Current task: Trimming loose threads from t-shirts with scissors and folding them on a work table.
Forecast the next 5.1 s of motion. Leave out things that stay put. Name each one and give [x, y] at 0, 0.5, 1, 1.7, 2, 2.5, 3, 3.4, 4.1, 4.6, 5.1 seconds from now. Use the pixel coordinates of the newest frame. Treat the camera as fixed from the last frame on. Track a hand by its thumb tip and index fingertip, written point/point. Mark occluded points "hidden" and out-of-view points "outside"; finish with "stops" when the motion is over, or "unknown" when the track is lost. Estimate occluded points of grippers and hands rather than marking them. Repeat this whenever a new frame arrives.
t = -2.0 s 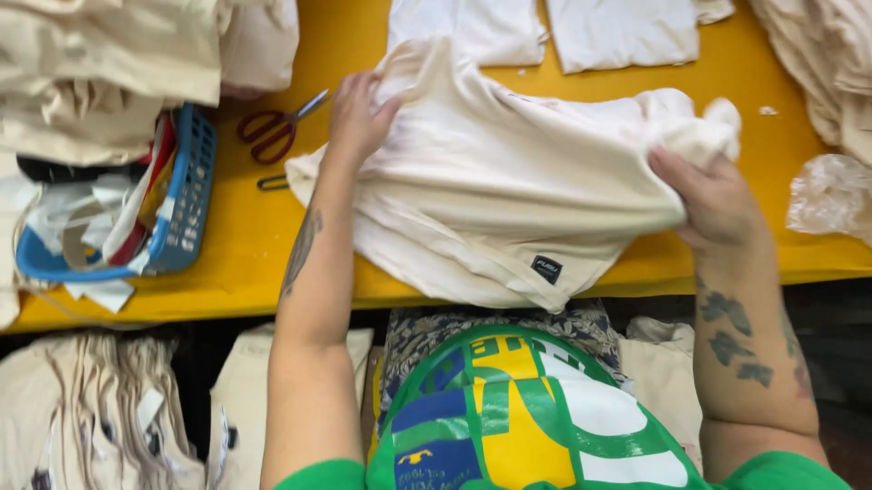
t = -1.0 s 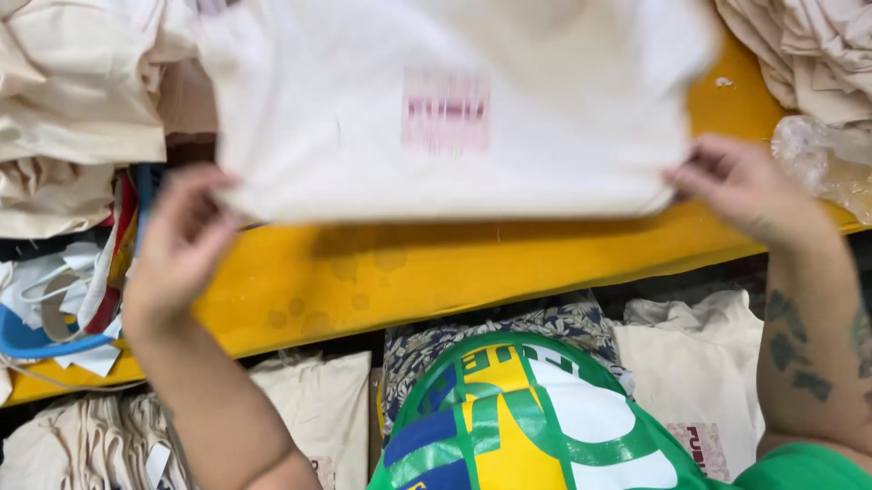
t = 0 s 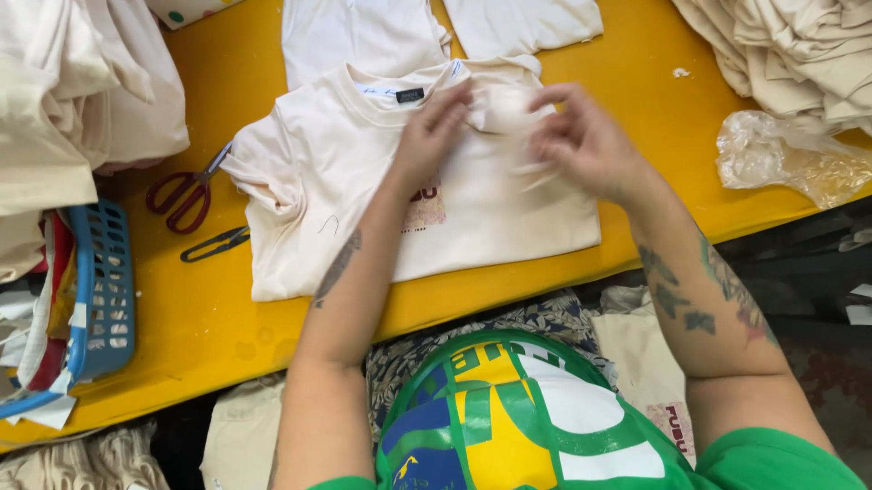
cream t-shirt: [429, 177] [409, 171] [406, 177] [418, 162] [413, 164] [403, 165] stops
red-handled scissors: [191, 191] [191, 191] [191, 191] [191, 191] [191, 191] [188, 183] [186, 203] [231, 262] [240, 261] [227, 264] [236, 264]
left hand: [461, 107]/[475, 99] [389, 168]/[382, 161] [353, 192]/[350, 182] [273, 216]/[249, 186] [258, 200]/[247, 192] [184, 203]/[180, 188] [205, 231]/[186, 218] [247, 281]/[222, 255] [243, 290]/[231, 260] [230, 299]/[213, 258] [238, 295]/[224, 258]
right hand: [545, 131]/[543, 101] [448, 147]/[426, 125] [444, 149]/[430, 126] [300, 183]/[290, 149] [284, 184]/[292, 183] [289, 158]/[315, 160] [298, 162]/[309, 156] [278, 202]/[261, 158] [278, 205]/[261, 163] stops

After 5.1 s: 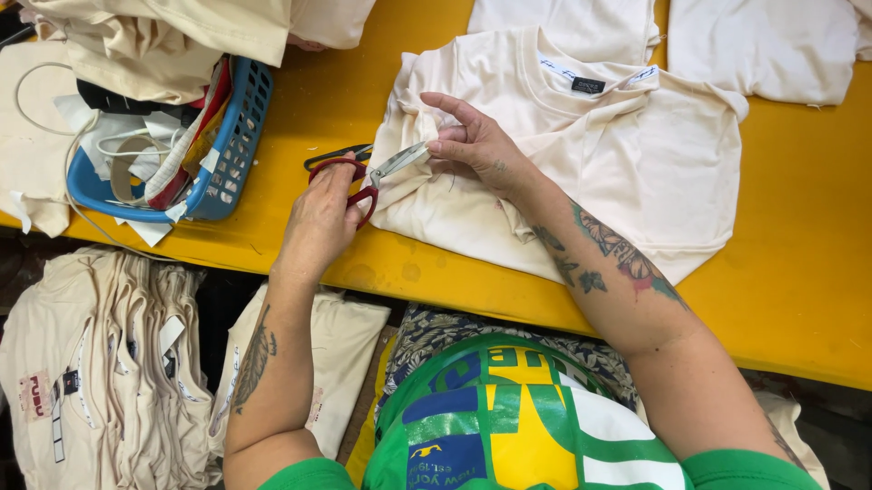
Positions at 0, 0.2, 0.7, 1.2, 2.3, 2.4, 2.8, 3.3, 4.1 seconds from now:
red-handled scissors: [368, 180] [369, 180] [308, 131] [317, 132] stops
black thread snips: [339, 157] [339, 157] [339, 157] [339, 157] [339, 157] [339, 157] [339, 153] [345, 137] [442, 81]
left hand: [351, 208]/[356, 169] [352, 208]/[355, 172] [308, 138]/[299, 125] [423, 155]/[417, 138] [353, 124]/[361, 126] [334, 140]/[342, 140] [323, 155]/[331, 148] [327, 146]/[333, 147] [452, 91]/[461, 99]
right hand: [429, 148]/[429, 98] [429, 148]/[427, 100] [425, 171]/[416, 115] [428, 181]/[415, 114] [442, 172]/[407, 106] [440, 172]/[407, 109] [438, 169]/[416, 123] [473, 138]/[452, 94] [522, 82]/[521, 51]

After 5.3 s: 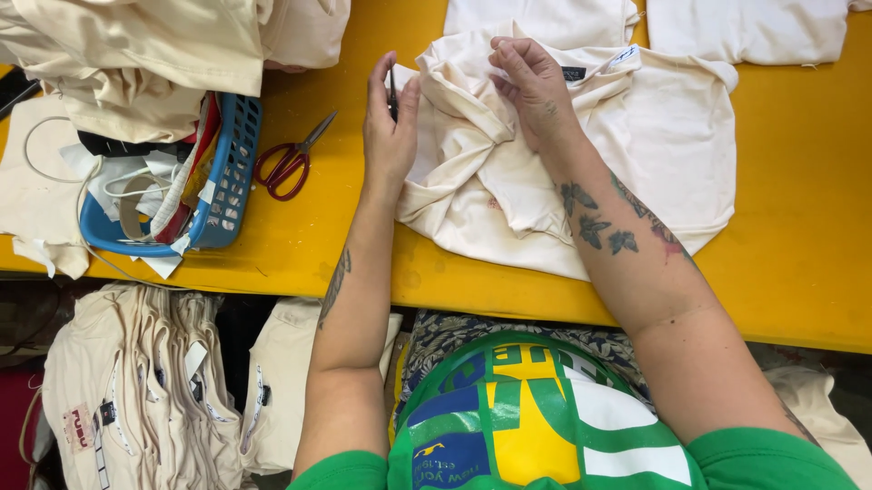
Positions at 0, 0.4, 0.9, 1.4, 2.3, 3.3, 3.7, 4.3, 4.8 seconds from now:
cream t-shirt: [579, 157] [570, 151] [571, 151] [569, 151] [572, 150] [572, 146] [583, 146] [566, 148] [572, 127]
black thread snips: [392, 95] [421, 97] [430, 104] [437, 102] [432, 94] [394, 101] [407, 103] [458, 101] [388, 75]
left hand: [413, 84]/[396, 60] [430, 106]/[420, 80] [441, 113]/[434, 87] [445, 112]/[436, 87] [435, 103]/[431, 80] [428, 99]/[421, 79] [433, 99]/[432, 104] [466, 93]/[462, 92] [416, 66]/[412, 58]
right hand: [500, 49]/[497, 55] [452, 95]/[467, 63] [451, 98]/[462, 84] [460, 85]/[456, 87] [466, 82]/[462, 83] [450, 107]/[448, 89] [492, 57]/[488, 76] [564, 120]/[575, 107] [529, 105]/[528, 106]

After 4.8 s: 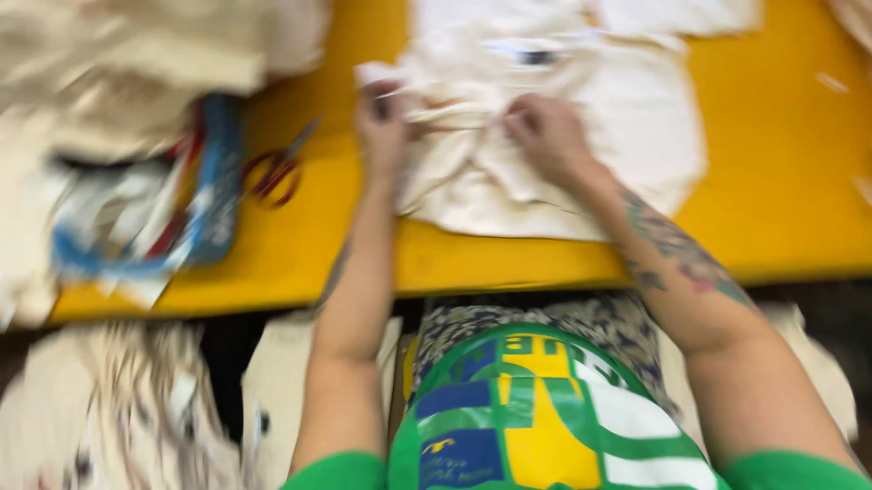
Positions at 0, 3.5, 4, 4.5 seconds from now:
cream t-shirt: [545, 136] [462, 174] [496, 165] [521, 165]
black thread snips: [380, 103] [350, 99] [365, 98] [351, 114]
clear plastic bag of bread rolls: hidden [74, 394] [74, 394] [177, 277]
left hand: [400, 94]/[396, 87] [359, 109]/[334, 89] [372, 106]/[343, 83] [403, 117]/[368, 78]

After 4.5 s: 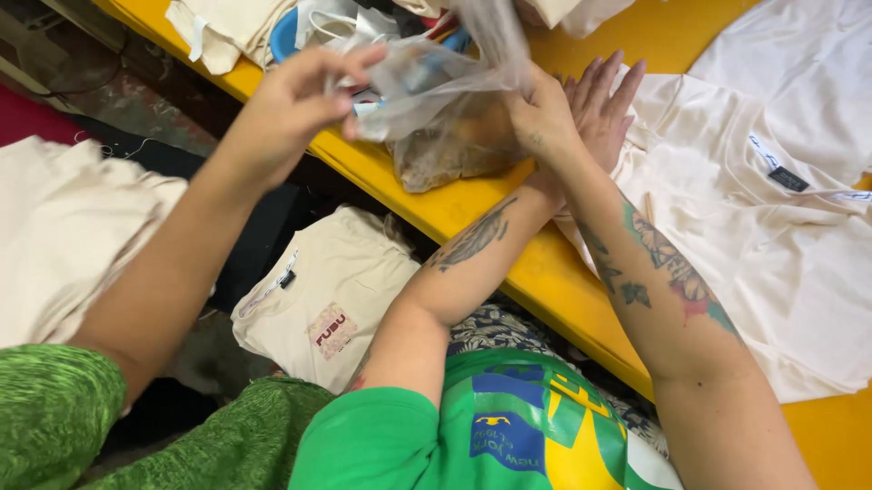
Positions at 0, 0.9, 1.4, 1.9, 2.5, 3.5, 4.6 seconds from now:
black thread snips: [582, 86] [554, 103] stops
clear plastic bag of bread rolls: [456, 116] [491, 155] [493, 160] [497, 167] [529, 200] [530, 189] [554, 178]
left hand: [624, 118]/[638, 63] [541, 218]/[541, 220] [459, 210]/[463, 209] [474, 252]/[464, 236] [483, 264]/[470, 209] [476, 245]/[483, 195] [498, 218]/[471, 173]
right hand: [497, 80]/[494, 84] [563, 150]/[572, 142] [604, 154]/[596, 146] [611, 170]/[616, 107] [708, 225]/[667, 97] [574, 210]/[567, 137] [501, 247]/[537, 152]

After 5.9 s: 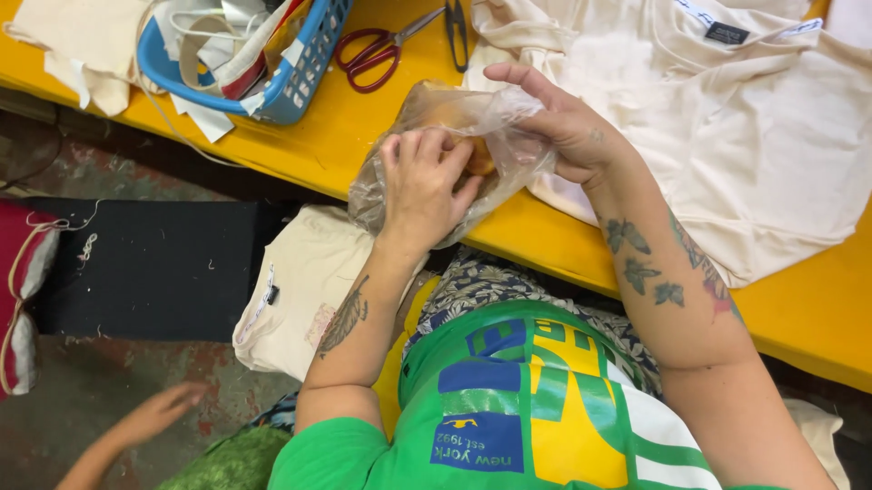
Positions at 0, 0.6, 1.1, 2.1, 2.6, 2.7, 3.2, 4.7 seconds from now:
clear plastic bag of bread rolls: [450, 157] [429, 150] [407, 140] [367, 63] [375, 14] [380, 6] stops
golden bread roll: [473, 154] [367, 163] [422, 222] [254, 123] [297, 138] [292, 139] [345, 151] [350, 122]
left hand: [479, 175]/[463, 150] [335, 182]/[341, 160] [385, 223]/[398, 200] [231, 144]/[240, 120] [269, 159]/[270, 141] [267, 162]/[267, 145] [352, 188]/[323, 152] [364, 142]/[354, 124]
right hand: [508, 120]/[489, 74] [484, 216]/[469, 76] [419, 149]/[417, 136] [408, 22]/[384, 25] [401, 15]/outside [373, 56]/[366, 5] [374, 176]/[364, 149] [439, 165]/[447, 187]

